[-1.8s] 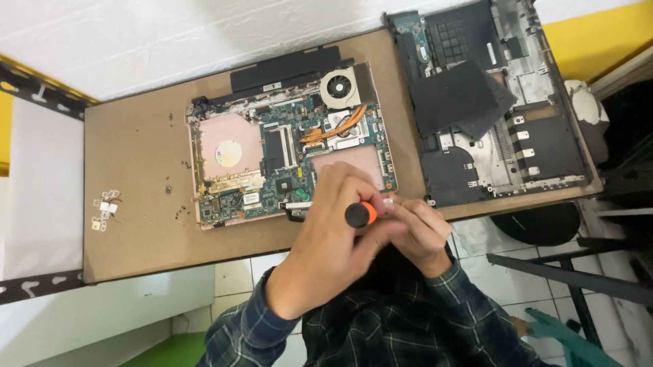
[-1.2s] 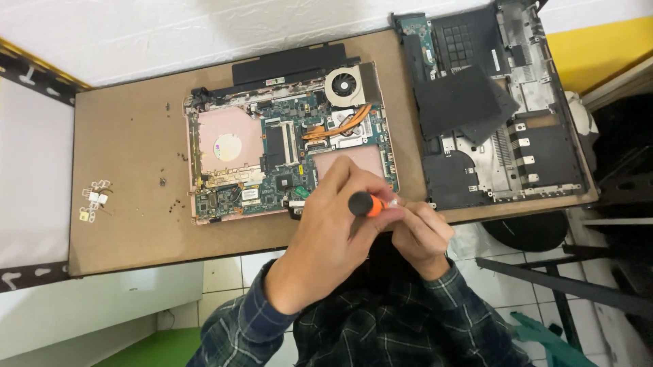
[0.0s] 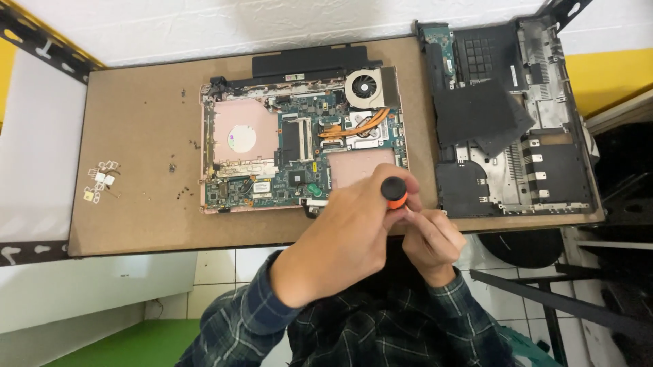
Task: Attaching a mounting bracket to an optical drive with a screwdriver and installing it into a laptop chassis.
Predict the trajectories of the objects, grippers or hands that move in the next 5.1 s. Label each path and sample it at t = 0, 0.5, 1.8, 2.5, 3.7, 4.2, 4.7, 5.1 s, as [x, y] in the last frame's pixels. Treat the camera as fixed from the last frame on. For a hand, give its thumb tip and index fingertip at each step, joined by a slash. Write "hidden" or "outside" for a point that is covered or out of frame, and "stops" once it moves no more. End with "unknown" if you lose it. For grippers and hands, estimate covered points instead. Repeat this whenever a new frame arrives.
orange and black screwdriver: [395, 193] [404, 198] [399, 201] [420, 212] [284, 220] [293, 230] [254, 233] [260, 267]
silver optical drive: [360, 208] [363, 207] [362, 207] [363, 205] [361, 209] [356, 211] [353, 220] [355, 232]
left hand: [404, 211]/[411, 195] [406, 215]/[413, 199] [405, 211]/[395, 211] [415, 220]/[407, 210] [320, 222]/[327, 221] [326, 228]/[317, 211] [308, 222]/[298, 212] [318, 255]/[302, 240]
right hand: [419, 210]/[407, 211] [420, 208]/[412, 218] [420, 208]/[411, 211] [414, 209]/[413, 221] [415, 209]/[406, 210] [406, 205]/[398, 211] [395, 224]/[391, 208] [391, 245]/[394, 224]

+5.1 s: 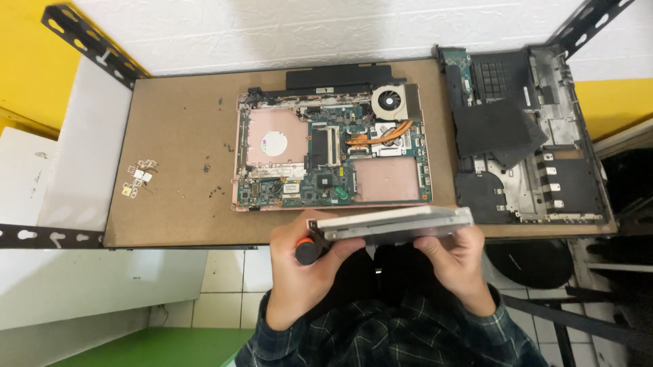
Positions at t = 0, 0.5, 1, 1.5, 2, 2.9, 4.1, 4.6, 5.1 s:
orange and black screwdriver: [308, 248] [335, 256] [282, 241] [310, 234] [303, 242] [342, 304] [181, 227] [270, 244] [126, 190]
silver optical drive: [390, 224] [381, 210] [365, 219] [395, 222] [384, 225] [430, 244] [234, 169] [337, 210] [393, 211]
left hand: [361, 239]/[346, 225] [383, 304]/[351, 208] [337, 239]/[337, 226] [314, 245]/[358, 207] [348, 239]/[348, 199] [377, 271]/[378, 251] [222, 208]/[223, 198] [311, 237]/[314, 238] [145, 188]/[141, 185]
right hand: [421, 240]/[422, 222] [398, 252]/[411, 247] [430, 247]/[451, 188] [407, 255]/[417, 248] [423, 261]/[455, 191] [426, 257]/[424, 225] [432, 214]/[429, 206] [435, 239]/[426, 196] [410, 208]/[398, 193]

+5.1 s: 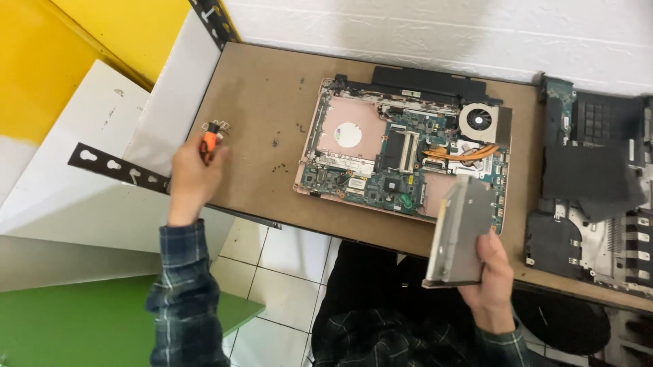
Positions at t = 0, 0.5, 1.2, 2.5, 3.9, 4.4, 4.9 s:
orange and black screwdriver: [208, 147] [237, 152] [315, 218] [373, 229] [231, 152] [251, 174] [251, 174]
silver optical drive: [461, 233] [462, 230] [464, 257] [547, 236] [491, 231] stops
left hand: [225, 149]/[221, 145] [239, 158]/[235, 166] [350, 221]/[353, 217] [372, 237]/[379, 219] [229, 163]/[225, 152] [382, 233]/[382, 228] [389, 232]/[390, 228]
right hand: [484, 236]/[469, 216] [484, 235]/[475, 209] [484, 279]/[508, 241] [559, 257]/[586, 228] [509, 248]/[533, 213] [511, 246]/[527, 215] [509, 249]/[528, 219]

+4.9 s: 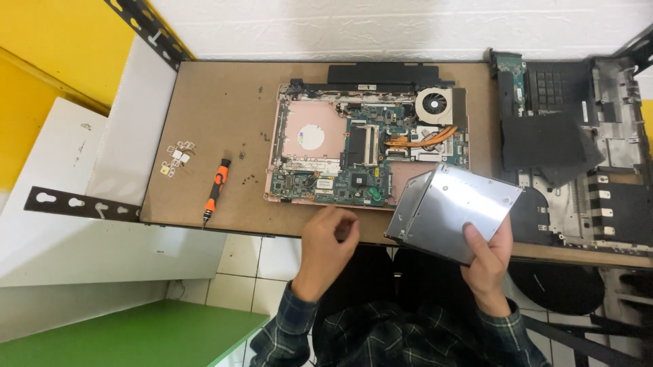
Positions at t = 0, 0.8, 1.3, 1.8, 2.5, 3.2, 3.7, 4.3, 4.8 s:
silver optical drive: [453, 214] [453, 214] [455, 213] [457, 215] [460, 227] [476, 258] [441, 232] [472, 258] [485, 270]
tiny screw: hidden [395, 238] [403, 240] [409, 218] [418, 234] hidden hidden hidden hidden
left hand: [356, 226]/[356, 223] [392, 238]/[388, 237] [399, 240]/[402, 216] [406, 218]/[405, 215] [414, 233]/[417, 233] [409, 258]/[413, 255] [398, 251]/[399, 254] [394, 258]/[396, 255] [400, 264]/[401, 264]
right hand: [473, 225]/[486, 193] [471, 226]/[482, 197] [471, 224]/[481, 196] [473, 226]/[486, 197] [477, 244]/[492, 219] [485, 270]/[495, 255] [453, 245]/[461, 231] [467, 290]/[512, 272] [486, 307]/[525, 274]

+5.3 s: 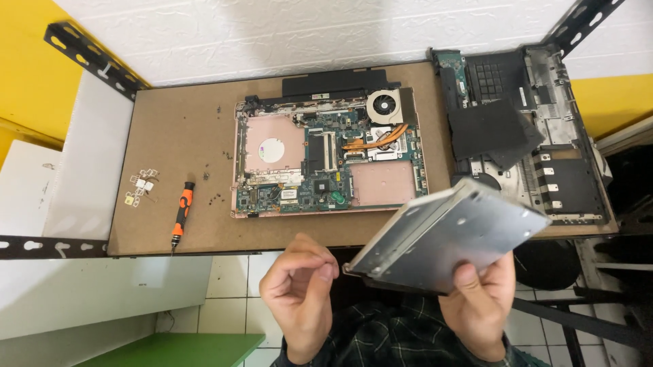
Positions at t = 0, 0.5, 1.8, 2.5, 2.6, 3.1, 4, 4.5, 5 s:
silver optical drive: [447, 239] [447, 223] [423, 208] [425, 208] [425, 207] [408, 179] [392, 232] [387, 237] [374, 261]
left hand: [330, 262]/[326, 266] [332, 218]/[331, 215] [325, 196]/[328, 193] [326, 196]/[329, 193] [326, 195]/[329, 193] [335, 217]/[343, 218] [329, 245]/[331, 249] [330, 244]/[332, 247] [329, 238]/[327, 244]
right hand: [468, 269]/[483, 222] [474, 238]/[465, 198] [442, 197]/[426, 177] [441, 196]/[426, 177] [442, 195]/[426, 177] [436, 207]/[428, 173] [405, 293]/[432, 212] [388, 310]/[429, 205] [376, 312]/[404, 253]

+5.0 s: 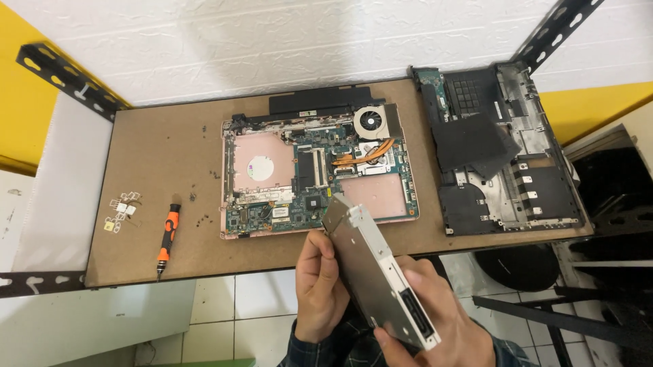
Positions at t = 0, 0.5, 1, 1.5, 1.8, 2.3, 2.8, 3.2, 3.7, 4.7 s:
silver optical drive: [377, 275] [382, 292] [385, 256] [403, 261] [413, 258] [424, 240] [398, 228] [398, 222] [395, 222] [393, 225]
left hand: [330, 254]/[327, 260] [334, 261]/[331, 268] [322, 323]/[329, 328] [347, 313]/[350, 312] [357, 309]/[357, 303] [292, 253]/[270, 240] [138, 243]/[123, 232] [169, 237]/[167, 230] [289, 248]/[290, 250] [357, 273]/[331, 249]
right hand: [383, 327]/[408, 266] [385, 341]/[420, 304] [430, 262]/[427, 204] [428, 255]/[400, 226] [437, 251]/[411, 222] [449, 249]/[439, 217] [415, 229]/[395, 204] stops

